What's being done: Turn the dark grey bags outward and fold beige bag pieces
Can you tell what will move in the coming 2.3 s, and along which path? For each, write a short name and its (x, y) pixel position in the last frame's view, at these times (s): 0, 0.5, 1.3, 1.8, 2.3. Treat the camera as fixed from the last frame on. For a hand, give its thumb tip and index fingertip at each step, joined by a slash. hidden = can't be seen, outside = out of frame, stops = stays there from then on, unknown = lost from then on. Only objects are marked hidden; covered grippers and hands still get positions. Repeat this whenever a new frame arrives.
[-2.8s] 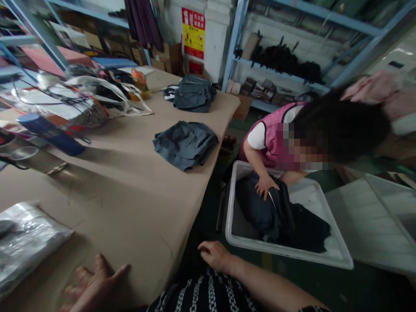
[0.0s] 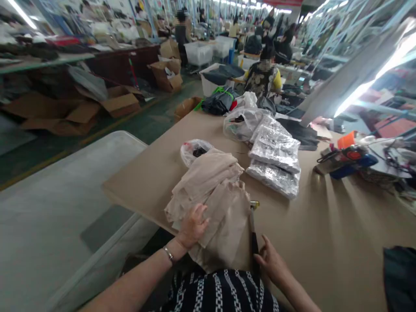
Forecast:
black-handled hammer: (254, 236) (262, 232) (268, 226) (286, 249) (286, 249)
beige fabric bag piece: (222, 225) (221, 226) (252, 210) (266, 207) (311, 182)
left hand: (208, 219)/(207, 209) (206, 210)/(207, 212) (244, 189)/(245, 187) (270, 196)/(268, 197) (275, 191)/(272, 197)
right hand: (258, 255)/(263, 237) (263, 243)/(260, 238) (269, 220)/(264, 214) (272, 204)/(271, 197) (329, 185)/(326, 188)

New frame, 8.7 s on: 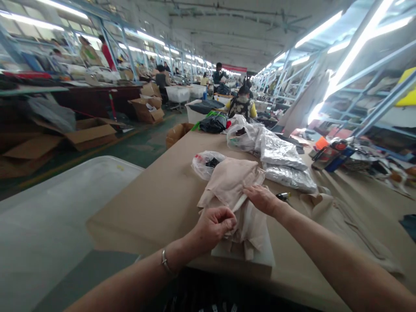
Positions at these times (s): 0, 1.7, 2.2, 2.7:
beige fabric bag piece: (244, 211) (271, 237) (280, 238) (353, 224)
left hand: (239, 224)/(234, 229) (249, 207)/(257, 211) unknown

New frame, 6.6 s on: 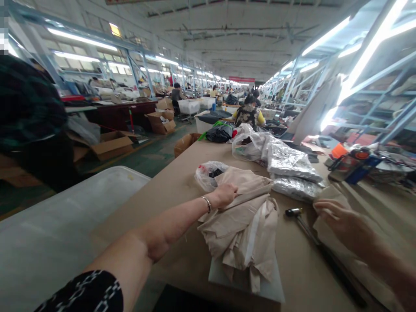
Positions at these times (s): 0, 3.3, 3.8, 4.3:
beige fabric bag piece: hidden (322, 237) (327, 220) (351, 245)
left hand: (237, 195)/(234, 197) (273, 202)/(264, 191) (257, 183)/(256, 182) (254, 241)/(250, 235)

